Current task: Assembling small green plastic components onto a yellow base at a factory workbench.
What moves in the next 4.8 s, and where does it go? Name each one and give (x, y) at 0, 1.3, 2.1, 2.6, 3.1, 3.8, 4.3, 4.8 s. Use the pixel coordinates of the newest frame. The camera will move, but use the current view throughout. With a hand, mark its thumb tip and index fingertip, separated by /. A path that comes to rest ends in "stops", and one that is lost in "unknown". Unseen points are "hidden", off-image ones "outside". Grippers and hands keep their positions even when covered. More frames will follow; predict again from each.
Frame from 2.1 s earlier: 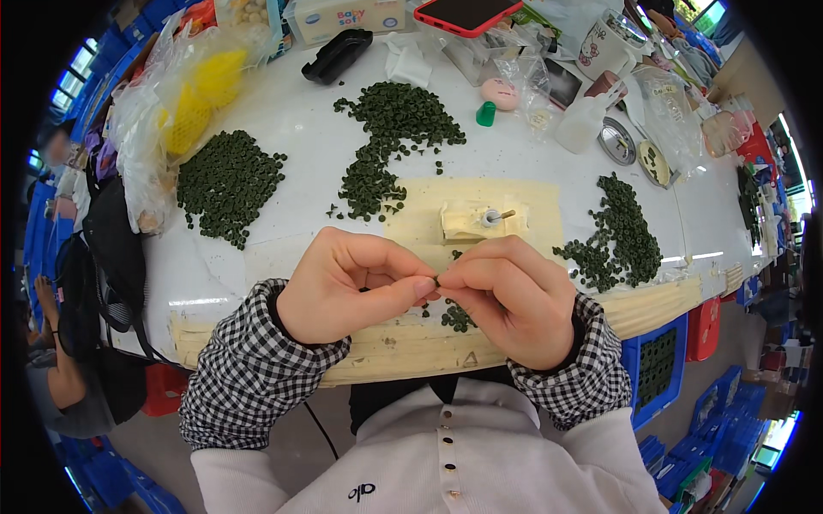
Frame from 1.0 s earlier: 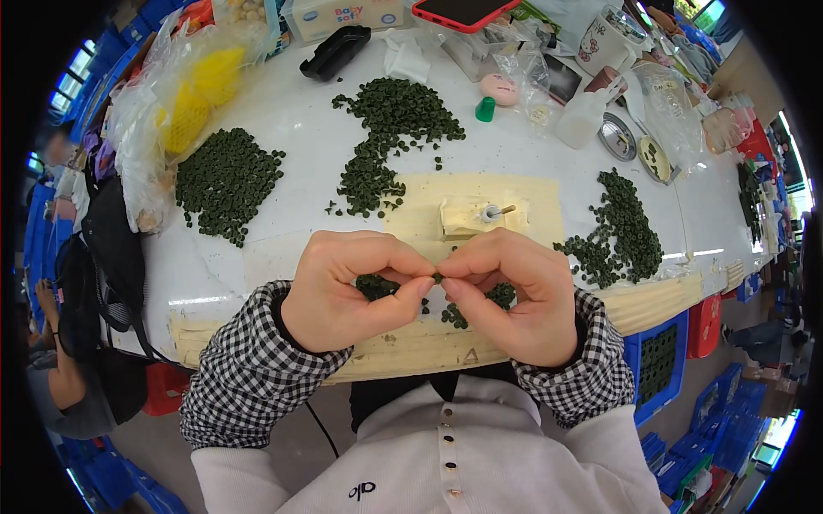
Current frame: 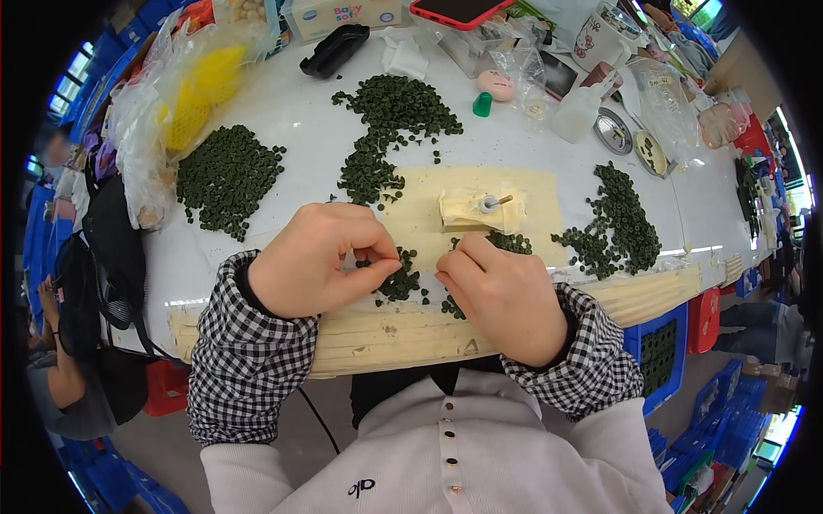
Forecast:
left hand: (388, 264)/(388, 255) (385, 202)/(380, 195) (381, 207)/(376, 200) (382, 211)/(394, 196) (395, 226)/(407, 208) (412, 243)/(424, 227) (413, 245)/(426, 228) (415, 252)/(424, 234)
right hand: (450, 280)/(458, 273) (457, 285)/(463, 280) (463, 284)/(457, 268) (470, 293)/(447, 285) (467, 262)/(452, 245) (469, 261)/(454, 240) (474, 258)/(465, 241) (475, 250)/(462, 231)

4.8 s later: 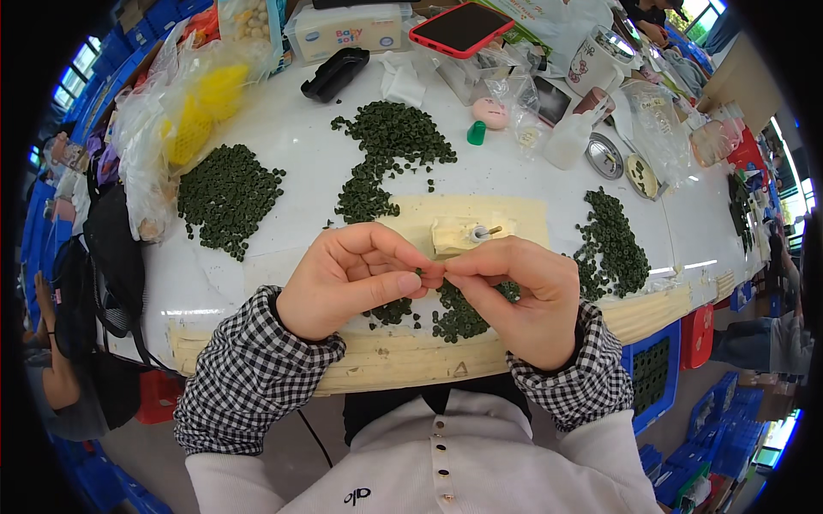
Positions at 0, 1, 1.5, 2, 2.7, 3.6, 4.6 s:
left hand: (406, 280)/(415, 262) (411, 293)/(412, 280) (406, 286)/(406, 276) (408, 284)/(407, 272) (407, 293)/(407, 279) (415, 298)/(425, 297) (400, 291)/(402, 285)
right hand: (463, 278)/(450, 261) (449, 285)/(448, 273) (451, 290)/(439, 271) (451, 288)/(436, 268) (448, 300)/(440, 283) (439, 304)/(434, 288) (446, 294)/(445, 278)

